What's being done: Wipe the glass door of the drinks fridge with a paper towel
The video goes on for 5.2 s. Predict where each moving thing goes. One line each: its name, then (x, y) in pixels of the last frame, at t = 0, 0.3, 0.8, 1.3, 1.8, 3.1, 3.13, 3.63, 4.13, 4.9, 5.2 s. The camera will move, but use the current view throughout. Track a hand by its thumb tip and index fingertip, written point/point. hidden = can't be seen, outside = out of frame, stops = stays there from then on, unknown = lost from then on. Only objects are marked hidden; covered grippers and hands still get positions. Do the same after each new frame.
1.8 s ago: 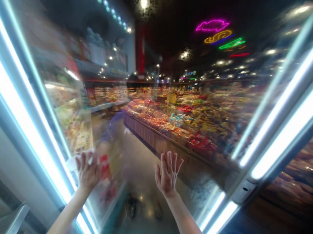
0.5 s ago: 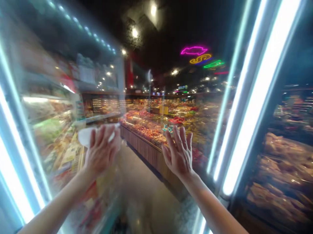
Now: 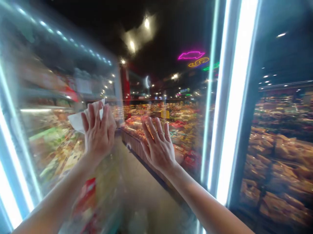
white paper towel: (88, 117) (85, 115) (56, 123) (57, 135) (76, 131) (151, 133) (144, 126) (93, 148) (82, 184) (61, 200) (53, 188)
left hand: (119, 134)/(116, 115) (111, 132)/(113, 114) (88, 136)/(83, 117) (78, 140)/(70, 123) (93, 138)/(87, 119) (163, 145)/(172, 128) (161, 142)/(170, 125) (119, 160)/(114, 145) (102, 186)/(96, 173) (89, 202)/(82, 186) (86, 194)/(72, 182)
right hand: (143, 141)/(143, 124) (144, 143)/(143, 125) (126, 131)/(123, 111) (126, 132)/(121, 114) (128, 133)/(122, 115) (181, 129)/(190, 109) (181, 129)/(190, 109) (147, 168)/(149, 154) (136, 184)/(142, 171) (129, 195)/(131, 183) (125, 197)/(130, 184)

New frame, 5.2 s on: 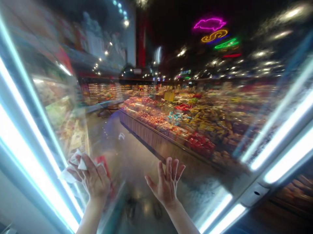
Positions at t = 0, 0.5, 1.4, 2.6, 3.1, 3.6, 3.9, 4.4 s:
white paper towel: (76, 168) (117, 168) (158, 163) (129, 171) (85, 170) (57, 149) (98, 151) (165, 119)
left hand: (109, 171)/(96, 161) (133, 170)/(129, 159) (160, 164)/(168, 153) (135, 170)/(135, 160) (105, 170)/(95, 160) (91, 157)/(74, 143) (121, 155)/(117, 142) (180, 141)/(193, 124)
right hand: (148, 172)/(159, 162) (160, 166)/(168, 156) (183, 161)/(195, 151) (156, 167)/(164, 157) (142, 167)/(146, 156) (143, 166)/(146, 156) (159, 156)/(167, 145) (201, 151)/(220, 140)

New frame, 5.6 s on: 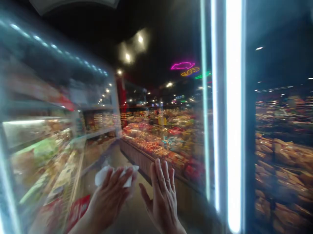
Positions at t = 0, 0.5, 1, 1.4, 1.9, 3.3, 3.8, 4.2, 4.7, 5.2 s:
white paper towel: (116, 176) (64, 194) (54, 149) (67, 124) (70, 158) (196, 195) outside outside outside outside
left hand: (123, 181)/(130, 165) (75, 201)/(70, 185) unknown
right hand: (144, 181)/(155, 163) (87, 205)/(87, 184) (73, 160)/(33, 148) (62, 162)/(54, 132) (66, 191)/(71, 155) (176, 209)/(193, 192) outside/(214, 232) outside outside outside

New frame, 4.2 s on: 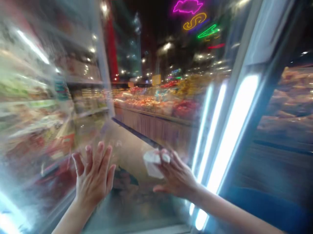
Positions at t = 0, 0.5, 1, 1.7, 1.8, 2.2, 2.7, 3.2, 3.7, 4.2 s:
white paper towel: (156, 163) (196, 143) (149, 181) (128, 166) (130, 145) (103, 140) (79, 172) (56, 127) (124, 195) (178, 165)
left hand: (115, 166)/(110, 149) (129, 174)/(129, 161) (128, 174)/(125, 162) (105, 172)/(98, 160) (101, 172)/(92, 160) (84, 174)/(75, 162) (72, 174)/(57, 163) (69, 177)/(51, 167) (95, 192)/(86, 183) (121, 196)/(118, 184)
right hand: (152, 188)/(153, 154) (161, 172)/(175, 149) (151, 200)/(155, 167) (136, 189)/(128, 162) (131, 182)/(124, 155) (112, 185)/(99, 159) (96, 188)/(76, 162) (73, 181)/(58, 147) (136, 205)/(123, 184) (160, 190)/(165, 172)

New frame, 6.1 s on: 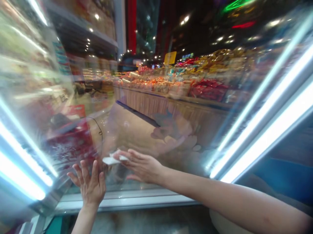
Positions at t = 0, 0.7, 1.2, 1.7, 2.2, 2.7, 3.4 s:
white paper towel: (115, 159) (143, 155) (201, 145) (229, 121) (210, 148) (153, 128) (84, 153)
left hand: (102, 173)/(96, 162) (119, 168)/(117, 159) (136, 165)/(136, 154) (135, 164)/(137, 155) (132, 164)/(133, 154) (119, 160)/(115, 150) (93, 163)/(77, 155)
right hand: (129, 179)/(118, 164) (143, 170)/(145, 152) (179, 156)/(198, 141) (193, 143)/(222, 129) (193, 148)/(219, 134) (142, 154)/(143, 130) (97, 161)/(76, 149)

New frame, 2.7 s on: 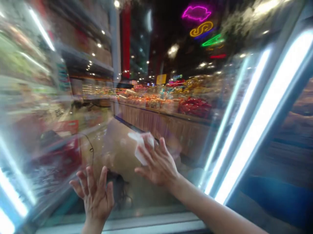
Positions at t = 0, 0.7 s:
white paper towel: (142, 146) (70, 175)
left hand: (108, 181)/(104, 170) (79, 186)/(61, 178)
right hand: (132, 174)/(133, 149) (84, 183)/(62, 170)

